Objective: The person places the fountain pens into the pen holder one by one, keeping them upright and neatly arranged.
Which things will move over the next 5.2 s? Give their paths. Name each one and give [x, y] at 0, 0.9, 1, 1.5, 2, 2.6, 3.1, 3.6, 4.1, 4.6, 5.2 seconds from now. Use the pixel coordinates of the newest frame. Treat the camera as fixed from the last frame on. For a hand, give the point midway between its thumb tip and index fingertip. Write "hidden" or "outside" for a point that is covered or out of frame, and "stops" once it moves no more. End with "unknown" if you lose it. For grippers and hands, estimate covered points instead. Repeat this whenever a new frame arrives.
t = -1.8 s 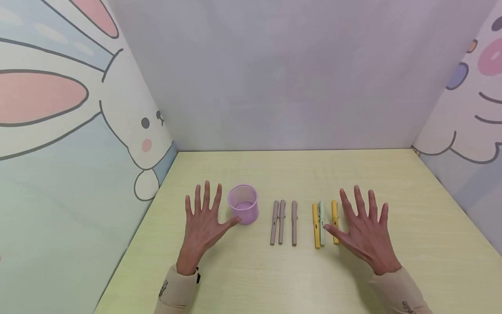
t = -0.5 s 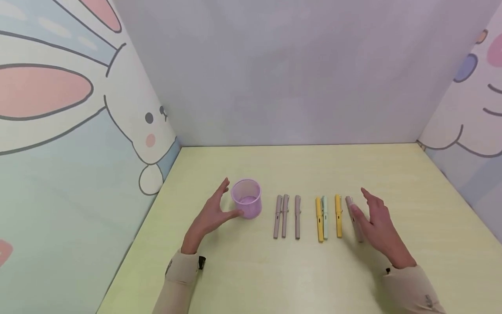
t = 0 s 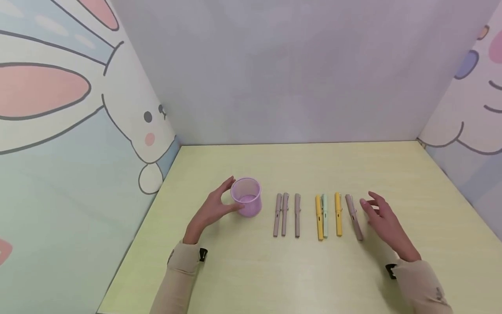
mauve fountain pen: [355, 217] [355, 217] [355, 217] [355, 217] [354, 217] [356, 218] [357, 216] [356, 211] [352, 202] [343, 195] [329, 190]
right hand: [370, 199] [362, 201] [360, 201] [356, 201] [354, 205] [356, 205] [358, 203] [358, 194] [356, 186] [348, 181] [336, 175]

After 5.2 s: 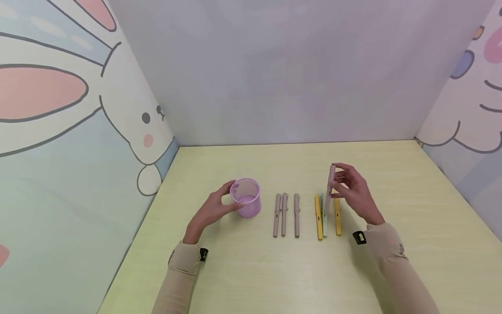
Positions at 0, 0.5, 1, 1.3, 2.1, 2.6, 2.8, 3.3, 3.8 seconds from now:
mauve fountain pen: [329, 189] [319, 185] [311, 183] [304, 182] [289, 184] [283, 183] [280, 185] [273, 182] [269, 181]
right hand: [335, 174] [324, 170] [316, 168] [309, 167] [293, 170] [286, 169] [284, 169] [277, 167] [273, 166]

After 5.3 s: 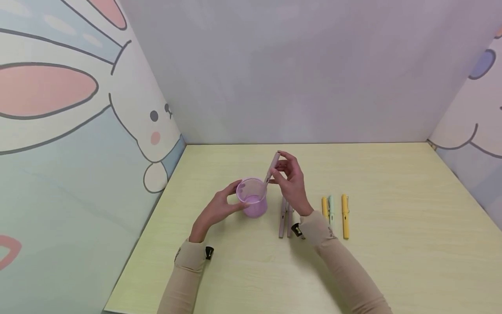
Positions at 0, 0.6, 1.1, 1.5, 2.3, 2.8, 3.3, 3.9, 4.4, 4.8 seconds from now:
mauve fountain pen: [268, 175] [262, 181] [254, 191] stops
right hand: [275, 162] [267, 169] [265, 172] [273, 170] [300, 169] [315, 171] [327, 174] [337, 177] [347, 181] [351, 184]

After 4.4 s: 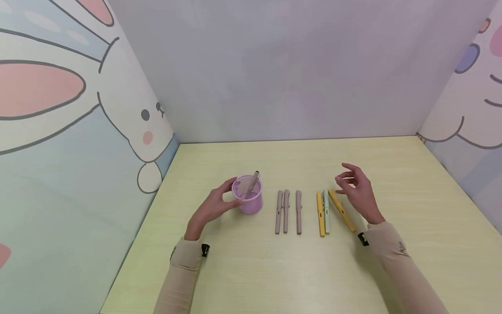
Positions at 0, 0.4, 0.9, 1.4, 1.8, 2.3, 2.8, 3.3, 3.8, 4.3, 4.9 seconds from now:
right hand: [342, 172] [346, 174] [349, 179] [346, 188] [343, 192] [340, 196] [339, 198] [339, 199] [339, 199] [340, 198] [341, 193]

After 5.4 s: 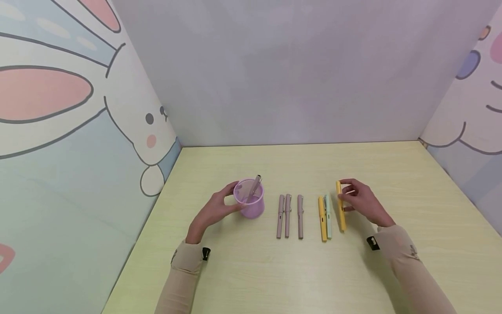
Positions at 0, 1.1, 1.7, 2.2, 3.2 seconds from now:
yellow fountain pen: [340, 207] [333, 193] [326, 189] [318, 185] [299, 183]
right hand: [341, 190] [339, 177] [333, 174] [323, 172] [304, 169]

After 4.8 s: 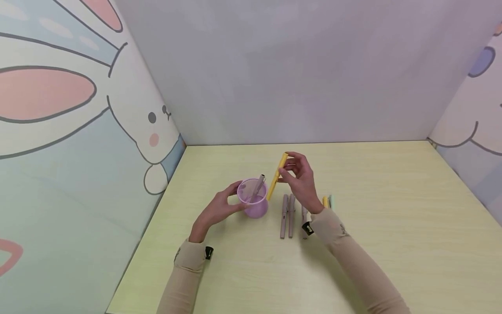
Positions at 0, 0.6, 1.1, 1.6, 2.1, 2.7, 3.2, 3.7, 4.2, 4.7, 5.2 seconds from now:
yellow fountain pen: [276, 177] [271, 178] [267, 178] [258, 187] stops
right hand: [284, 162] [279, 164] [273, 166] [273, 169] [286, 169] [302, 169] [316, 170] [326, 174] [335, 176] [341, 180] [342, 188]

